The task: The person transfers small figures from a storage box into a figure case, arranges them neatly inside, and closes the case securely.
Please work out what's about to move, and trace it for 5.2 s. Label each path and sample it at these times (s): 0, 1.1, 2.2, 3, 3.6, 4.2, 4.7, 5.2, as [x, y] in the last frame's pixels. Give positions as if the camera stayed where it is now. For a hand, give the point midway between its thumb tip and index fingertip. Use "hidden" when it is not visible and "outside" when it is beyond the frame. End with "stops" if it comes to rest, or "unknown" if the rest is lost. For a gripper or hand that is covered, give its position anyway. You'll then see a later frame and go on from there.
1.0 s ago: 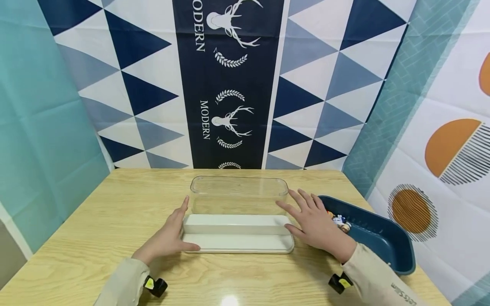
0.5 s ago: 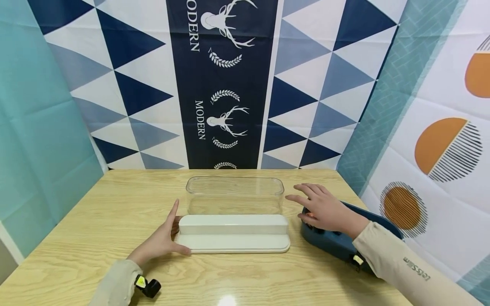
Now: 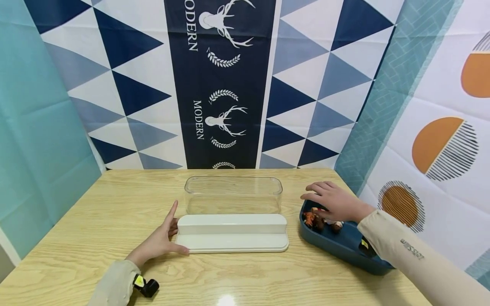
brown and yellow figurine: [318, 224] hidden [321, 207] [310, 183] [290, 191] [262, 208] [238, 212] [218, 223]
right hand: [315, 204] [325, 226] [327, 207] [320, 181] [298, 188] [266, 205] [244, 211] [225, 220]

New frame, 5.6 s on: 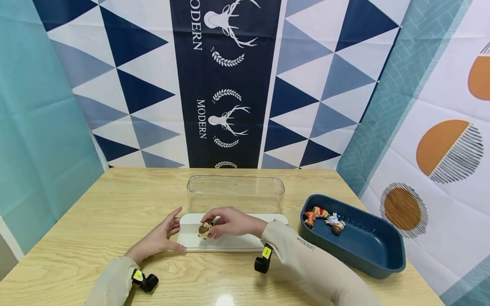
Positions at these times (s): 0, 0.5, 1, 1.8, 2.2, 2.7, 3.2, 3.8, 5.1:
right hand: [213, 228] [210, 235] [210, 232] [223, 222] [251, 217] [278, 212] [305, 203] [322, 213] [316, 224]

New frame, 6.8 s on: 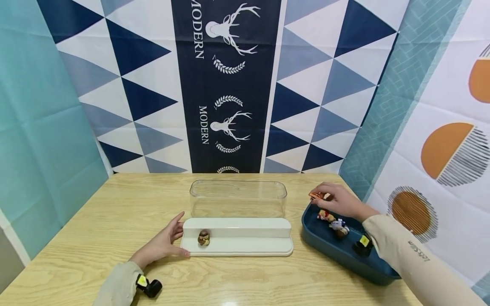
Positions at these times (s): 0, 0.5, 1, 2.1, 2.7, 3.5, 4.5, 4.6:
orange striped tiger figurine: [318, 196] [304, 195] [283, 204] [243, 226] [230, 233] [223, 241] stops
right hand: [320, 198] [309, 188] [289, 194] [249, 219] [237, 229] [227, 238] [228, 236] [232, 235]

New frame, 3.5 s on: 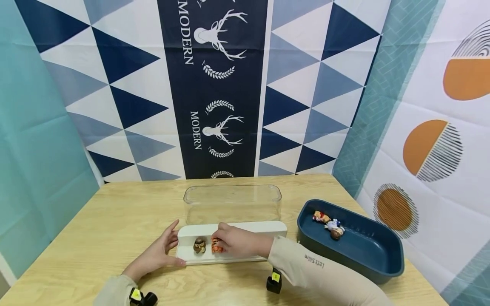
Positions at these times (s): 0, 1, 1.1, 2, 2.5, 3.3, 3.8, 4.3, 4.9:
yellow and red bear figurine: [321, 218] [321, 218] [321, 218] [321, 218] [321, 218] [321, 218] [318, 214] [317, 216] [318, 204]
right hand: [222, 243] [222, 241] [226, 239] [272, 221] [296, 210] [323, 212] [327, 218] [324, 218] [324, 207]

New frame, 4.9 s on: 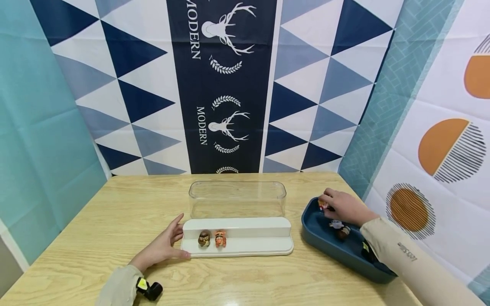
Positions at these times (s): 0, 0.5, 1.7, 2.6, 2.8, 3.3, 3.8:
yellow and red bear figurine: [324, 204] [320, 193] [282, 194] [252, 213] [246, 220] [237, 232] [236, 236]
right hand: [329, 206] [323, 195] [285, 193] [257, 215] [251, 221] [243, 234] [242, 237]

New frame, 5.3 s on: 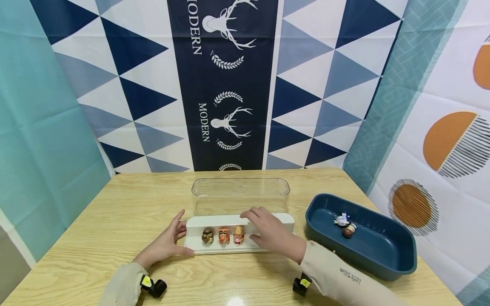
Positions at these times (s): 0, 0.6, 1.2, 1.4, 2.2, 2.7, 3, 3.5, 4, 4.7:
white and blue figurine: [341, 219] [341, 219] [341, 219] [341, 219] [341, 219] [340, 220] [340, 220] [332, 202] [324, 181] [303, 188]
right hand: [252, 227] [279, 216] [312, 201] [322, 201] [341, 220] [344, 223] [345, 224] [338, 204] [331, 182] [312, 185]

